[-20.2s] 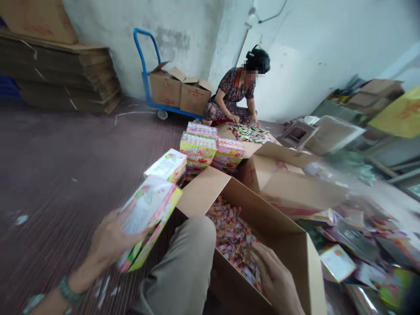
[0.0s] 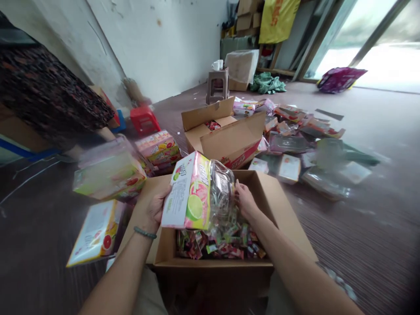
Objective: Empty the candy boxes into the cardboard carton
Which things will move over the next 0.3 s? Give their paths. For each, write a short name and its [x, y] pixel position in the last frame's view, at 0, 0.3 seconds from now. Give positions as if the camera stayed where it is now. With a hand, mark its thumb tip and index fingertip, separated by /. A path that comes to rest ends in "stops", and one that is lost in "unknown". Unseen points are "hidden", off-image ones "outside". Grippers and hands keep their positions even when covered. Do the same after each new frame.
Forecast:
right hand: [234, 180]/[235, 185] [207, 201]/[208, 189]

